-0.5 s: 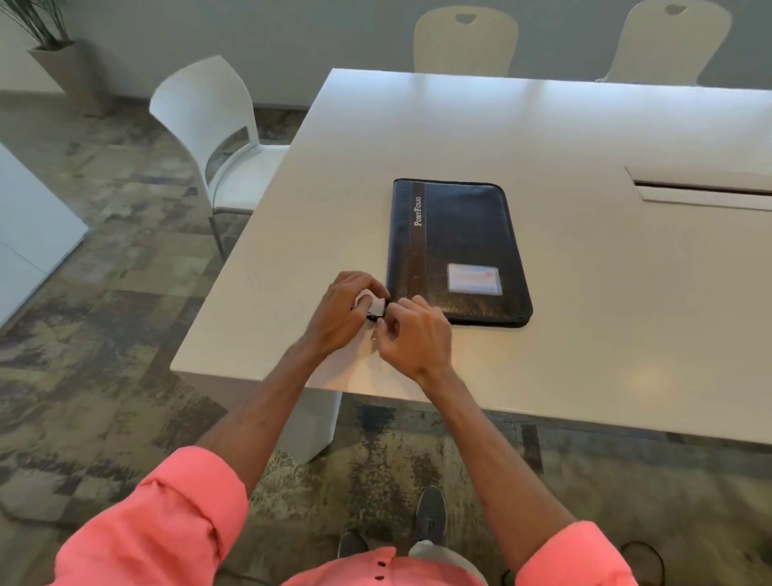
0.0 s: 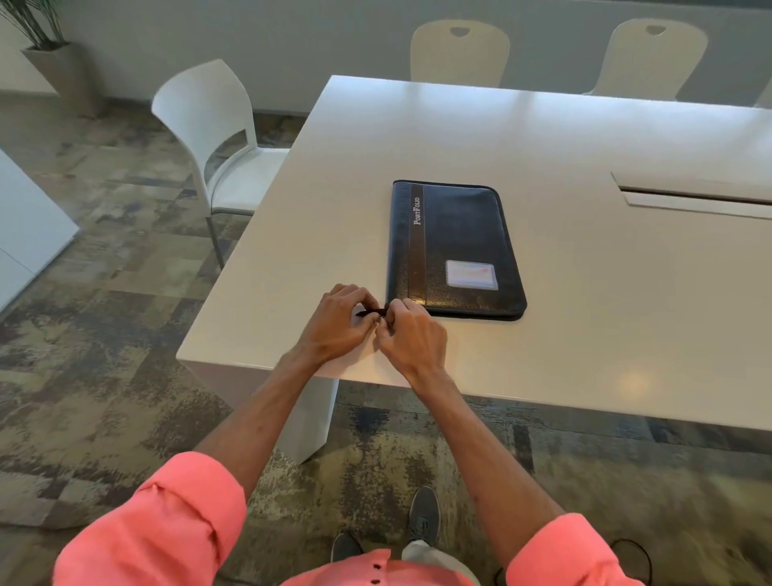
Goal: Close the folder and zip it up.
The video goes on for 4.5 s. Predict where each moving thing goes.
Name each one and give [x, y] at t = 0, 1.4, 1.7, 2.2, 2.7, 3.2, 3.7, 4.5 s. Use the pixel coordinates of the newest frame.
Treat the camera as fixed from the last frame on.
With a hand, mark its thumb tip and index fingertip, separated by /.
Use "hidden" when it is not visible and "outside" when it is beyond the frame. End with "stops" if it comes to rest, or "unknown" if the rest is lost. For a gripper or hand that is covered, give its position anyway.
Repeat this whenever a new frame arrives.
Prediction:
left hand: [373, 316]/[373, 310] [363, 309]/[358, 309] [390, 311]/[387, 284] [497, 324]/[501, 277] [488, 320]/[504, 287] [498, 326]/[504, 292] [506, 237]/[500, 222] [490, 192]/[475, 181]
right hand: [385, 319]/[392, 323] [512, 320]/[518, 326] [513, 322]/[520, 326] [512, 323]/[518, 329] [527, 307]/[533, 312] [526, 261]/[530, 265] [517, 261]/[525, 262] [518, 256]/[527, 254]

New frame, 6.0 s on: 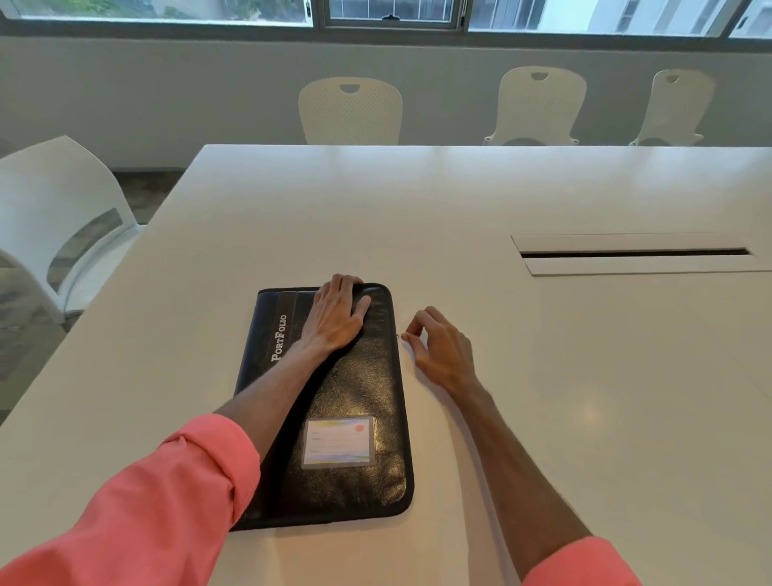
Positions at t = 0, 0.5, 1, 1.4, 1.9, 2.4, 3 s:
black leather zip portfolio folder: [326, 396] [324, 415] stops
left hand: [369, 297]/[359, 285] [378, 315]/[372, 295] [302, 310]/[256, 296] [303, 314]/[257, 295] [294, 318]/[255, 293] [294, 319]/[256, 294] [296, 327]/[282, 294]
right hand: [405, 332]/[414, 335] [400, 297]/[405, 300] [382, 291]/[385, 292] [328, 285]/[333, 283] [277, 285]/[284, 284] [267, 283]/[266, 279] [340, 332]/[356, 303]

